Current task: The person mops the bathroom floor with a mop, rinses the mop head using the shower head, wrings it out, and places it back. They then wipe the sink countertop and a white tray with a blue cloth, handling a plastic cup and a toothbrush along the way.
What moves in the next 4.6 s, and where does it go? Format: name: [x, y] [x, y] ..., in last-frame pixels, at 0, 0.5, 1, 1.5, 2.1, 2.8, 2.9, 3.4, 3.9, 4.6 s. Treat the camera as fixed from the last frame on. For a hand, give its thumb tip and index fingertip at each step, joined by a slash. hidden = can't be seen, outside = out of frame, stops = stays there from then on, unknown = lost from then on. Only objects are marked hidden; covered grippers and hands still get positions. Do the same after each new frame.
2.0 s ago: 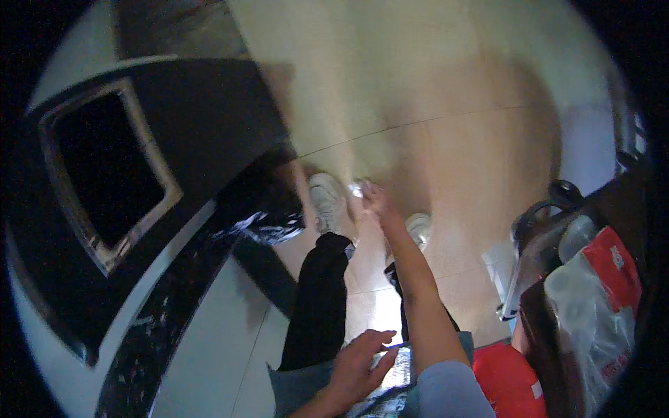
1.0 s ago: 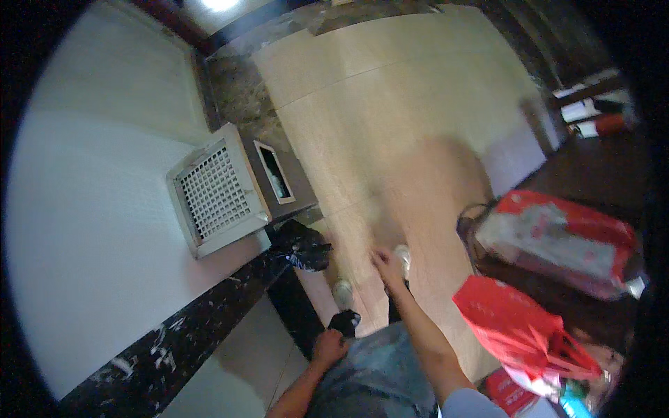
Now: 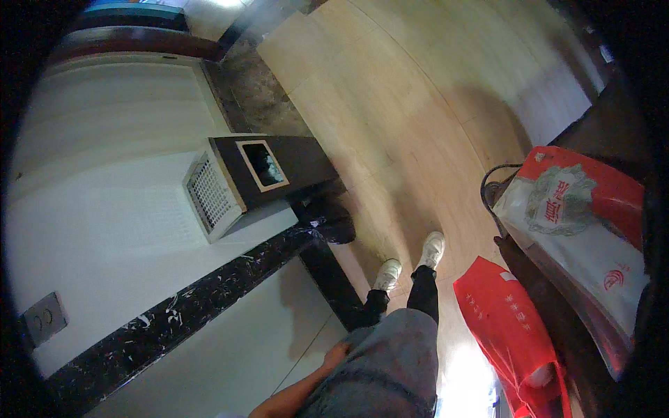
left hand: [352, 351]/[349, 345] [351, 349]/[351, 339] [322, 323]/[318, 323] [446, 322]/[435, 321] [583, 361]/[584, 354] unknown
right hand: [433, 376]/[430, 377] [431, 376]/[427, 376] outside/[374, 416] [404, 411]/[402, 408] [505, 405]/[501, 407] [557, 361]/[553, 363] [587, 360]/[585, 357] [590, 332]/[588, 332] [593, 334]/[592, 332] unknown

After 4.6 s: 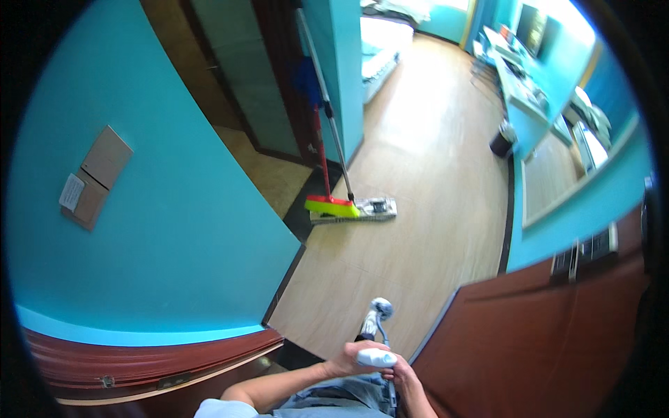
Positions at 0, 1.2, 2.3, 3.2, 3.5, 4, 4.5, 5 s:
white cleaner bottle: [375, 358] [240, 130] [133, 160] [118, 173] stops
grey toilet brush: [382, 327] [257, 136] [147, 154] [136, 179] hidden hidden hidden hidden
flat mop with metal handle: [336, 136] [336, 136] [336, 136] [336, 136] [336, 136] [336, 136] [305, 92] [263, 98]
red and green broom: [327, 186] [327, 186] [327, 186] [327, 186] [327, 186] [327, 186] [334, 183] [272, 185]
blue cloth: [307, 82] [307, 82] [307, 82] [307, 82] [307, 82] [307, 82] [310, 88] [202, 132]
left hand: [380, 368]/[386, 348] [255, 130]/[241, 128] [139, 155]/[138, 162] [140, 164]/[134, 175] [225, 159]/[226, 161] [326, 62]/[334, 57] [313, 62]/[321, 67] [275, 79]/[271, 86]
right hand: [384, 351]/[381, 358] [273, 141]/[276, 143] [161, 142]/[163, 141] [145, 163]/[139, 165] [145, 164]/[143, 169] [248, 120]/[256, 118] [308, 99]/[313, 99] [210, 131]/[212, 135]

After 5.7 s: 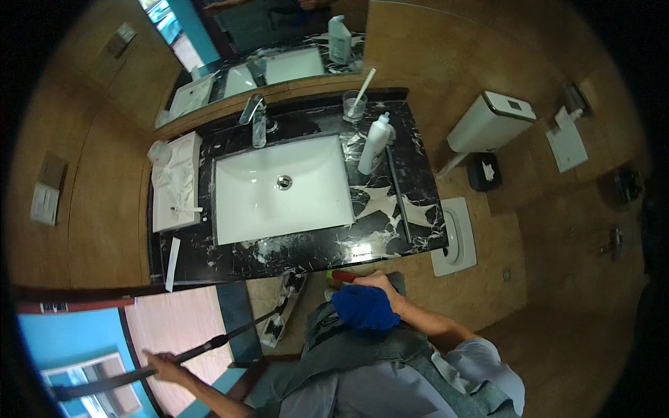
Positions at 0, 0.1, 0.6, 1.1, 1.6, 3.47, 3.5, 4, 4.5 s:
flat mop with metal handle: [214, 343] [227, 344] [281, 350] [327, 347] [423, 296] [465, 274] [464, 275] [463, 278] [517, 281]
red and green broom: [344, 277] [352, 273] [396, 238] [430, 209] [397, 192] stops
blue cloth: [365, 307] [368, 305] [467, 264] [448, 145] [407, 117] stops
left hand: [144, 351]/[160, 359] [154, 352]/[170, 359] [211, 386]/[210, 380] [272, 408]/[278, 397] [431, 349]/[435, 353] [515, 268]/[512, 276] [515, 270]/[513, 277] [515, 289]/[507, 291] [590, 290]/[580, 284]
right hand: [355, 305]/[350, 290] [362, 306]/[357, 292] [458, 251]/[450, 247] [446, 124]/[430, 126] [425, 160]/[424, 158] [451, 286]/[451, 279] [452, 290]/[449, 282] [446, 287]/[445, 280] [495, 276]/[497, 274]

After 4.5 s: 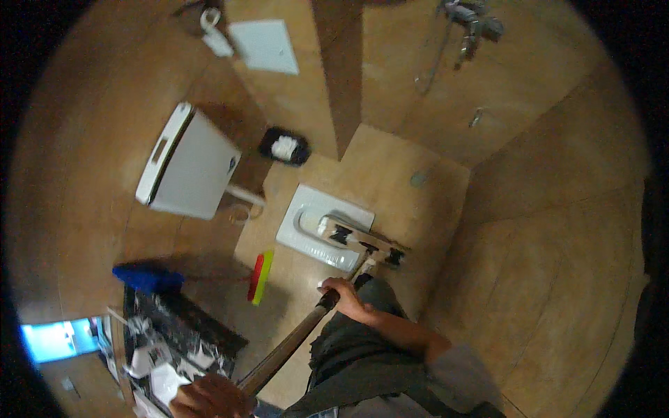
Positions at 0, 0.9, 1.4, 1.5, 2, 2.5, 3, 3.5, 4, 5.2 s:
flat mop with metal handle: [328, 301] [552, 209] [461, 101] [464, 96] [473, 94] stops
chrome handheld shower head: hidden hidden hidden hidden [540, 173] [544, 175] [535, 156] [541, 174] stops
right hand: [324, 294]/[325, 290] [508, 190]/[523, 198] [483, 182]/[471, 174] [486, 170]/[474, 161] [544, 173]/[536, 175] [539, 169]/[528, 170] [528, 154]/[519, 158] [533, 167]/[522, 170] [530, 168]/[520, 170] [528, 165]/[519, 168]

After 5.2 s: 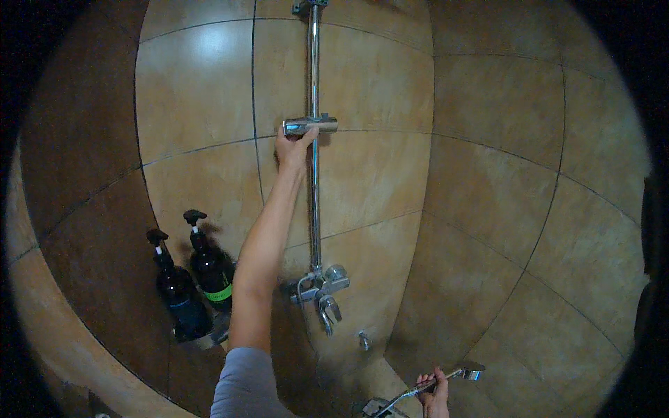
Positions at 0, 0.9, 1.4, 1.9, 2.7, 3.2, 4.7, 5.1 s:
flat mop with metal handle: [378, 409] [378, 409] [378, 409] [378, 409] outside outside outside outside
chrome handheld shower head: [454, 375] [459, 373] [484, 403] outside outside outside outside outside
chrome shower holder bracket: [310, 125] [310, 73] [310, 73] [310, 73] [310, 73] hidden hidden hidden
chrome shower faucet lever: [329, 310] [329, 310] [329, 310] [314, 320] [270, 329] stops
left hand: [317, 132]/[299, 125] [302, 106]/[289, 104] [315, 334]/[312, 330] [329, 347]/[328, 337] outside outside outside outside
right hand: [439, 368]/[436, 378] [446, 365]/[442, 374] [478, 395]/[476, 404] outside outside outside outside outside

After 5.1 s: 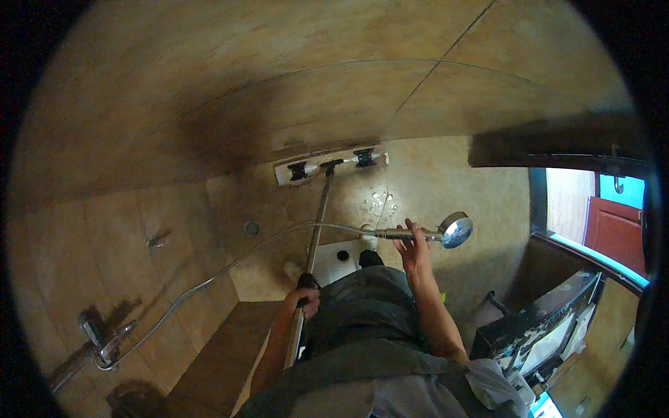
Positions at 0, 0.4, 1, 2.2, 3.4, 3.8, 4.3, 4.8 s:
flat mop with metal handle: [310, 266] [311, 259] [313, 251] [315, 252] [299, 265] [302, 259] [303, 254] [300, 262]
chrome handheld shower head: [438, 235] [432, 239] [418, 246] [431, 236] [391, 251] [429, 246] [421, 251] [393, 251]
left hand: [315, 276]/[312, 284] [316, 273]/[315, 280] [313, 257]/[316, 264] [319, 263]/[315, 271] [307, 270]/[304, 277] [301, 266]/[301, 273] [301, 264]/[301, 272] [301, 276]/[298, 284]
right hand: [416, 227]/[416, 226] [405, 235]/[406, 233] [393, 239]/[392, 237] [410, 225]/[407, 224] [361, 245]/[358, 242] [405, 237]/[403, 235] [397, 243]/[394, 241] [366, 247]/[364, 244]

